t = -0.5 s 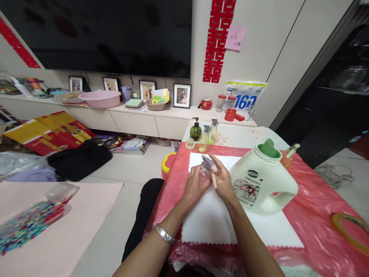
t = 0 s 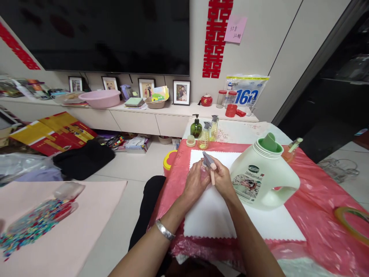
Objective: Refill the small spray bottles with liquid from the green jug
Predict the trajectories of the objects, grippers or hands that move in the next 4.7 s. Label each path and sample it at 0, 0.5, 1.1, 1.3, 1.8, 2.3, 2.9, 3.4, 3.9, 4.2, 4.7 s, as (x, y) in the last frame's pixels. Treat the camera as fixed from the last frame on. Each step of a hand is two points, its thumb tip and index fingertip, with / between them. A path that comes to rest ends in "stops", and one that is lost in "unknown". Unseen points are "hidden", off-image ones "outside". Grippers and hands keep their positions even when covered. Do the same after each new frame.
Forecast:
pink spray bottle: (204, 173) (204, 175) (206, 180) stops
left hand: (211, 173)/(207, 160) (209, 175)/(207, 162) (205, 165)/(204, 159) (205, 164)/(201, 158) (205, 167)/(201, 161) (205, 165)/(203, 162) (206, 164)/(205, 160) (206, 166)/(202, 162) stops
right hand: (206, 165)/(205, 155) (205, 166)/(205, 157) (204, 167)/(205, 159) (206, 167)/(206, 159) (208, 167)/(206, 162) stops

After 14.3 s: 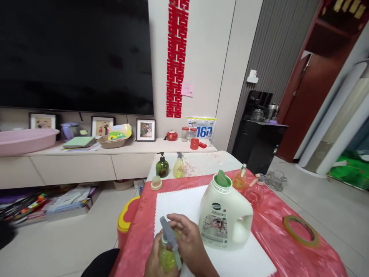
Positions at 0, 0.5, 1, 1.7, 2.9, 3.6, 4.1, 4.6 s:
pale green detergent jug: (224, 215) (224, 215) (224, 215) (224, 215) (224, 215) (227, 209) (226, 210) (247, 214)
yellow spray bottle: (167, 256) (167, 255) (170, 256) (171, 250) hidden (187, 208) (185, 216) (183, 215)
grey spray head with pale green trigger: (169, 232) (170, 232) (173, 232) (183, 214) (168, 207) stops
right hand: (164, 239)/(166, 220) (166, 243)/(162, 224) (166, 244)/(160, 233) (172, 221)/(166, 211) (190, 213)/(180, 201) (240, 217)/(241, 210) (241, 209)/(246, 213) (263, 203)/(259, 198)

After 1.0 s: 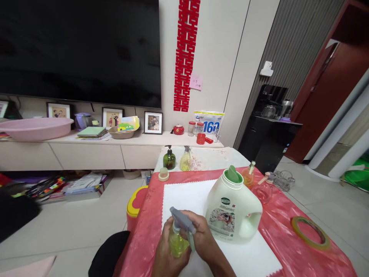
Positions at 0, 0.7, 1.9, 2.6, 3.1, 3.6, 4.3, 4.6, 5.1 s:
pale green detergent jug: (232, 209) (232, 209) (232, 209) (234, 205) (234, 206) (257, 211) (257, 209) stops
yellow spray bottle: (178, 242) (179, 237) hidden (195, 200) (192, 208) stops
grey spray head with pale green trigger: (182, 221) (192, 206) (175, 198) stops
right hand: (176, 231)/(170, 221) (184, 211)/(176, 201) (201, 205)/(192, 192) (249, 213)/(249, 207) (250, 206)/(255, 210) (276, 202)/(271, 197) (264, 193)/(256, 189) (264, 192)/(256, 190) (266, 189)/(256, 187)

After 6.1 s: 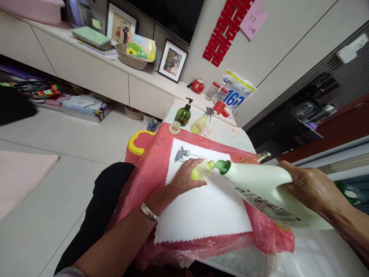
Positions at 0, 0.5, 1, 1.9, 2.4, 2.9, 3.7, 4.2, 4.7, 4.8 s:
right hand: (288, 186)/(278, 177) (288, 184)/(279, 179) (290, 182)/(283, 178) stops

